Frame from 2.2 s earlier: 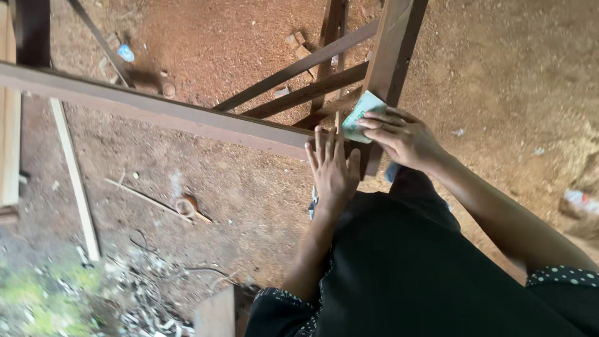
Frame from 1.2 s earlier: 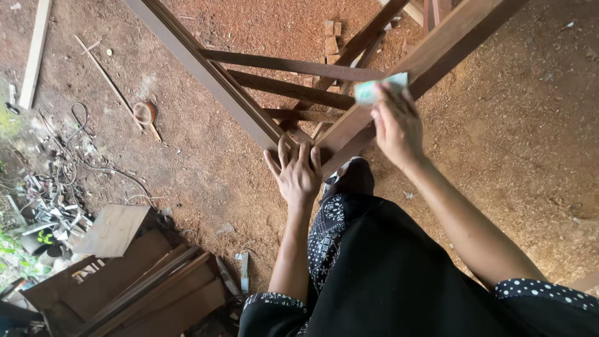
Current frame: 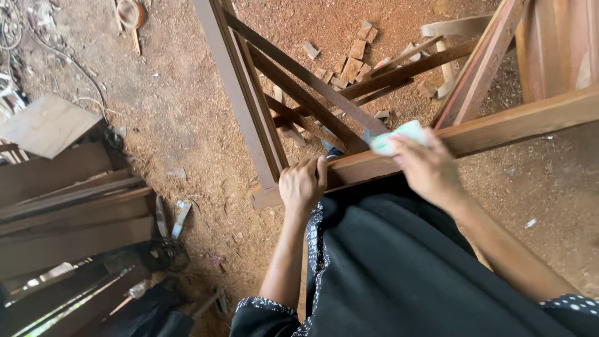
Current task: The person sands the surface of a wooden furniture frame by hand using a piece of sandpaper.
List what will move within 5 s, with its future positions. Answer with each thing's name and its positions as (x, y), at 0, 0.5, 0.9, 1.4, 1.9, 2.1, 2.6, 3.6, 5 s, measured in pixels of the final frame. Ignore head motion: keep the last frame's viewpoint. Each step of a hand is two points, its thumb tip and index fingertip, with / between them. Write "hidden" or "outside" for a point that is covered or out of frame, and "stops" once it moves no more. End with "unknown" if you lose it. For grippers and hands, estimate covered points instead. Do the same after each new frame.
folded pale green sandpaper: (398, 139) (413, 139) (402, 147) (322, 181) (350, 174) (346, 174) (362, 165) (331, 173) (283, 187)
left hand: (322, 156)/(317, 164) (341, 148)/(336, 151) (332, 163)/(330, 160) (286, 183)/(276, 167) (288, 184)/(287, 178) (287, 183)/(286, 177) (286, 182)/(284, 177) (268, 184)/(248, 172) (236, 198)/(248, 189)
right hand: (393, 159)/(390, 145) (412, 161)/(407, 144) (400, 166)/(399, 150) (323, 192)/(316, 188) (347, 189)/(338, 185) (349, 187)/(338, 183) (358, 179)/(350, 174) (324, 189)/(321, 183) (281, 207)/(269, 201)

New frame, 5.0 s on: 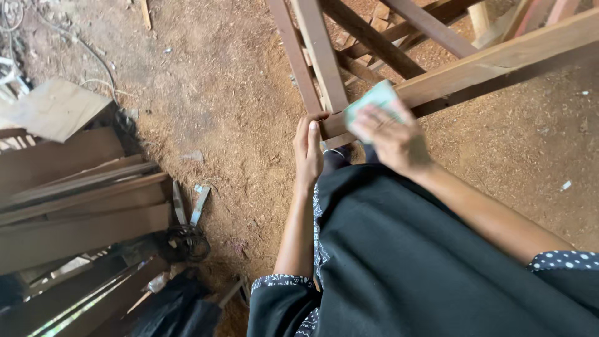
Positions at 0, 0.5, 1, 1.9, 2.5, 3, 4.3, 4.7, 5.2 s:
folded pale green sandpaper: (371, 106) (395, 105) (430, 89) (413, 100) (426, 93) (419, 94) (449, 80) (482, 66) (425, 92)
left hand: (314, 123)/(325, 115) (360, 108)/(359, 97) (363, 104)/(361, 93) (362, 103)/(360, 93) (360, 104)/(358, 91) (365, 105)/(362, 96) (361, 100)/(356, 94) (360, 98)/(355, 92) (364, 96)/(359, 89)
right hand: (366, 131)/(353, 125) (386, 125)/(386, 117) (404, 111)/(405, 108) (402, 116)/(400, 117) (414, 110)/(417, 104) (411, 108)/(405, 107) (436, 94)/(432, 93) (459, 83)/(453, 81) (411, 108)/(407, 108)

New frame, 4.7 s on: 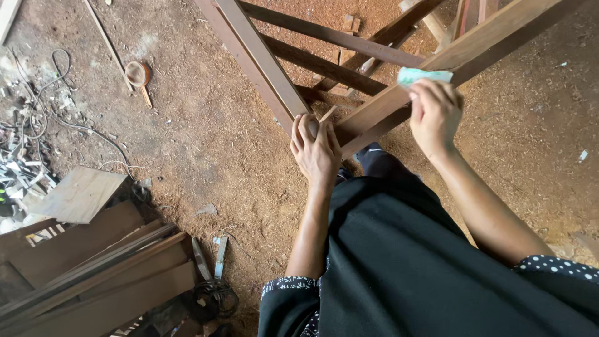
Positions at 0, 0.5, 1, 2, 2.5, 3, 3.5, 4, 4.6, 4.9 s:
folded pale green sandpaper: (424, 79) (382, 111) (382, 113) (375, 119) (397, 90) (365, 119) (391, 93) (375, 106) (430, 59) (428, 54)
left hand: (329, 129)/(325, 125) (332, 127)/(327, 122) (327, 132)/(325, 125) (326, 131)/(326, 124) (327, 131)/(325, 125) (328, 130)/(325, 125) (328, 132)/(325, 126) (331, 132)/(329, 125) (360, 113)/(349, 110) (359, 107)/(352, 110)
right hand: (410, 97)/(404, 97) (374, 127)/(371, 128) (379, 128)/(375, 134) (378, 126)/(372, 132) (385, 112)/(381, 113) (362, 139)/(363, 136) (383, 114)/(382, 112) (372, 126)/(368, 127) (415, 84)/(410, 81) (427, 75)/(421, 70)

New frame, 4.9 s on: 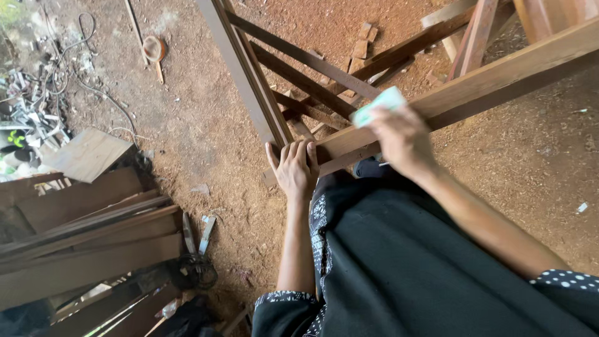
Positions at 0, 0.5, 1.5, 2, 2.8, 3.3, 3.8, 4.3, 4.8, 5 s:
folded pale green sandpaper: (378, 107) (370, 113) (329, 130) (312, 154) (383, 116) (380, 123) (372, 115) (380, 106) (358, 140) (393, 120)
left hand: (309, 143)/(308, 143) (307, 146)/(306, 145) (278, 153)/(277, 144) (275, 150)/(279, 144) (319, 140)/(315, 139) (323, 143)/(317, 138) (316, 141)/(315, 139) stops
right hand: (375, 125)/(369, 120) (361, 136)/(354, 127) (321, 150)/(318, 147) (321, 163)/(315, 161) (377, 134)/(379, 133) (371, 140)/(369, 137) (372, 129)/(366, 127) (369, 124)/(366, 125) (365, 157)/(360, 154) (385, 145)/(379, 138)

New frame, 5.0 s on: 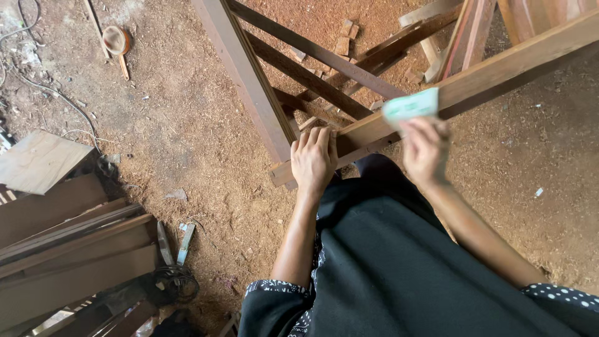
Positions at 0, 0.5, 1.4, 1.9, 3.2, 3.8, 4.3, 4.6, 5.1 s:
folded pale green sandpaper: (410, 108) (386, 123) (432, 88) (416, 92) (460, 68) (431, 83) (480, 56) (474, 54) (454, 72)
left hand: (332, 131)/(327, 129) (332, 130)/(327, 128) (332, 132)/(328, 130) (365, 129)/(356, 115) (375, 111)/(363, 114) stops
right hand: (401, 134)/(396, 127) (383, 143)/(381, 135) (424, 99)/(427, 117) (404, 105)/(408, 117) (441, 85)/(436, 74) (425, 103)/(420, 91) (457, 76)/(453, 62) (458, 76)/(446, 69) (450, 93)/(445, 84)

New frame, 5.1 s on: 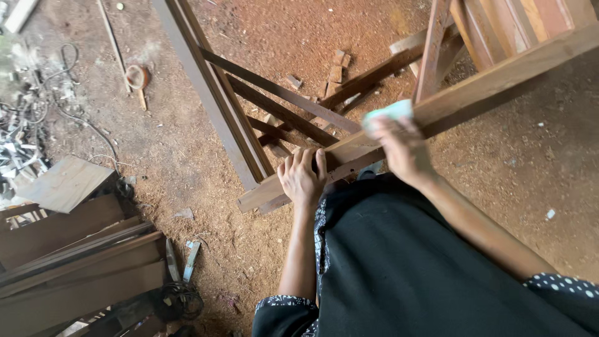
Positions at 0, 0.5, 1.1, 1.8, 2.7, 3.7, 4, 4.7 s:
folded pale green sandpaper: (387, 116) (397, 113) (384, 138) (381, 134) (394, 111) (387, 117) (380, 127) (393, 120)
left hand: (319, 151)/(314, 152) (338, 150)/(325, 143) (342, 149)/(327, 144) (347, 150)/(326, 144) (345, 151)/(327, 144) (342, 148)/(327, 145) stops
right hand: (387, 134)/(379, 127) (391, 134)/(385, 125) (387, 155)/(380, 148) (380, 155)/(374, 148) (388, 137)/(384, 129) (385, 139)/(379, 135) (376, 144)/(371, 137) (384, 141)/(384, 138)

